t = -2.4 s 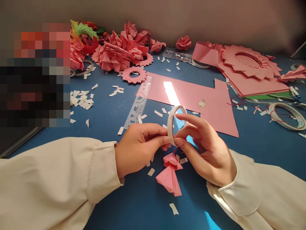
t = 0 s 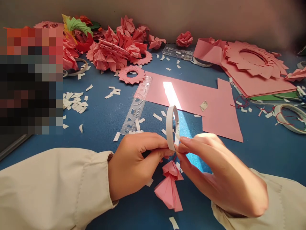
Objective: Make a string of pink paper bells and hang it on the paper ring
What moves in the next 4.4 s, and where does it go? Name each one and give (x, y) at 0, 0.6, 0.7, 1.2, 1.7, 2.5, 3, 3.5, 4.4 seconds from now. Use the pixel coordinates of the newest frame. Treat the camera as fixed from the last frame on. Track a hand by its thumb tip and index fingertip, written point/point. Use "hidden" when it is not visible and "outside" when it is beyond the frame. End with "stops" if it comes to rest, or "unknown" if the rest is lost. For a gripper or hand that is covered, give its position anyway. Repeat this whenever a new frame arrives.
right hand: (183, 150)/(168, 152) (189, 150)/(181, 134) (189, 151)/(183, 136) (188, 150)/(182, 138) (183, 152)/(174, 144) (186, 150)/(181, 136) (185, 151)/(177, 144) (186, 153)/(179, 141) (183, 151)/(178, 142)

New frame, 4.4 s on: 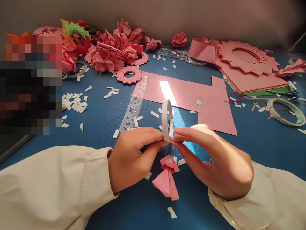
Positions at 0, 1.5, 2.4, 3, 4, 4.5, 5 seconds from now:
thin roll of white double-sided tape: (167, 121) (164, 118) (158, 112) stops
pink paper bells on red string: (167, 177) (167, 177) (167, 177) (162, 183) (161, 192) (161, 187) (162, 172)
small piece of double-sided tape: hidden (178, 126) (174, 128) (174, 122) (169, 130) (169, 134) (166, 148)
left hand: (160, 139)/(171, 147) (163, 139)/(169, 142) (154, 145)/(161, 135) (153, 166)/(166, 165) (157, 175)/(170, 174) (162, 170)/(160, 171) (159, 163)/(161, 155)
right hand: (178, 143)/(172, 134) (183, 139)/(180, 131) (184, 140)/(175, 131) (186, 136)/(175, 125) (184, 142)/(171, 133) (183, 145)/(171, 135) (177, 163)/(169, 149)

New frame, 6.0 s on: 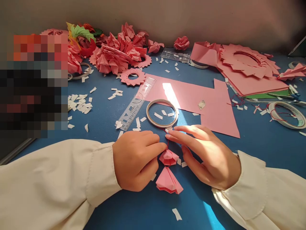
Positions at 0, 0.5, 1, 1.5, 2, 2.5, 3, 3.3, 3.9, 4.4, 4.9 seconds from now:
pink paper bells on red string: (169, 171) (177, 176) (178, 174) (189, 166) (186, 165) (188, 163) (184, 156) (183, 156) (189, 158) (185, 178) (187, 170)
small piece of double-sided tape: (170, 130) (171, 129) (172, 130) (173, 130) (174, 131) (175, 131) (175, 125) (174, 126) hidden hidden hidden
left hand: (154, 155)/(165, 153) (173, 177)/(173, 161) (183, 200)/(175, 161) (179, 173)/(169, 159) (175, 168)/(172, 153) (169, 155)/(168, 154) (169, 155)/(167, 158) (170, 158)/(166, 155) (168, 154)/(166, 159) (192, 160)/(192, 186) (189, 149)/(176, 171)
right hand: (186, 147)/(170, 133) (184, 147)/(170, 133) (185, 145)/(171, 133) (204, 151)/(188, 129) (186, 179)/(176, 136) (188, 167)/(179, 135) (179, 162)/(175, 130) (180, 156)/(176, 131) (184, 154)/(187, 132) (187, 170)/(212, 144) (178, 172)/(192, 121)

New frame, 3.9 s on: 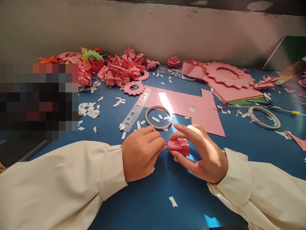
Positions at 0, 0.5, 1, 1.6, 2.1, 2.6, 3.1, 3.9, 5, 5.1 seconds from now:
pink paper bells on red string: (178, 146) (174, 156) (176, 154) (173, 150) (170, 150) (173, 150) (176, 153) (173, 167) (173, 164) (174, 161)
left hand: (163, 146)/(162, 152) (179, 144)/(179, 163) (178, 138)/(168, 155) (172, 131)/(169, 146) (169, 130)/(173, 143) (171, 133)/(172, 144) (174, 132)/(169, 146) (164, 130)/(155, 142) (155, 138)/(154, 143) (156, 141)/(156, 146)
right hand: (176, 147)/(174, 124) (178, 157)/(186, 128) (171, 159)/(179, 118) (170, 156)/(173, 118) (170, 153)/(172, 118) (169, 156)/(173, 117) (172, 150)/(176, 116) (172, 157)/(168, 128) (176, 140)/(165, 127) (178, 140)/(165, 129)

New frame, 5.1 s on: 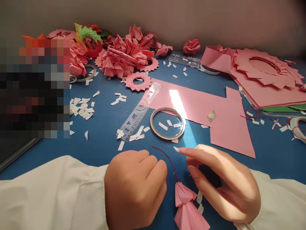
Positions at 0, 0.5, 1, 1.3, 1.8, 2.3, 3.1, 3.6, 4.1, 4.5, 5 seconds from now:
small piece of double-sided tape: (176, 149) (170, 157) (170, 156) (170, 154) (170, 155) (169, 155) (169, 156) (170, 157) (186, 143) (177, 142) (182, 140)
left hand: (163, 166)/(163, 170) (170, 161)/(177, 170) (170, 153)/(172, 169) (170, 154)/(170, 167) (168, 155)/(173, 165) (170, 160)/(173, 166) (169, 160)/(173, 169) (167, 157)/(171, 171) (151, 145)/(142, 164) (143, 158)/(147, 142) (156, 175)/(162, 155)
right hand: (194, 165)/(179, 150) (193, 180)/(174, 161) (191, 178)/(175, 158) (193, 178)/(175, 157) (191, 183)/(172, 158) (193, 182)/(175, 157) (192, 184)/(175, 159) (194, 187)/(174, 157) (203, 178)/(189, 144) (190, 170)/(180, 142) (190, 173)/(186, 140)

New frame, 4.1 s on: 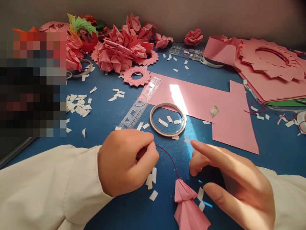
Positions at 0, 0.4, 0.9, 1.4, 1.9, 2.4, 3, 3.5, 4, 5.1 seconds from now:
small piece of double-sided tape: (187, 141) (177, 140) (182, 138) (188, 124) (187, 121) (191, 130) (174, 152) (179, 157) (172, 143) (172, 143)
left hand: (150, 143)/(140, 163) (142, 157)/(147, 140) (155, 173)/(162, 153) (156, 169)/(168, 149) (158, 163)/(171, 148) (160, 158)/(173, 144) (162, 157)/(173, 143) (161, 157)/(176, 145) (157, 158)/(173, 146) (162, 160)/(172, 146)
right hand: (205, 177)/(190, 142) (191, 169)/(181, 140) (191, 172)/(187, 138) (193, 161)/(192, 127) (193, 157)/(191, 123) (201, 157)/(194, 131) (193, 170)/(173, 154) (198, 174)/(179, 155) (193, 163)/(175, 143) (188, 161)/(174, 144)

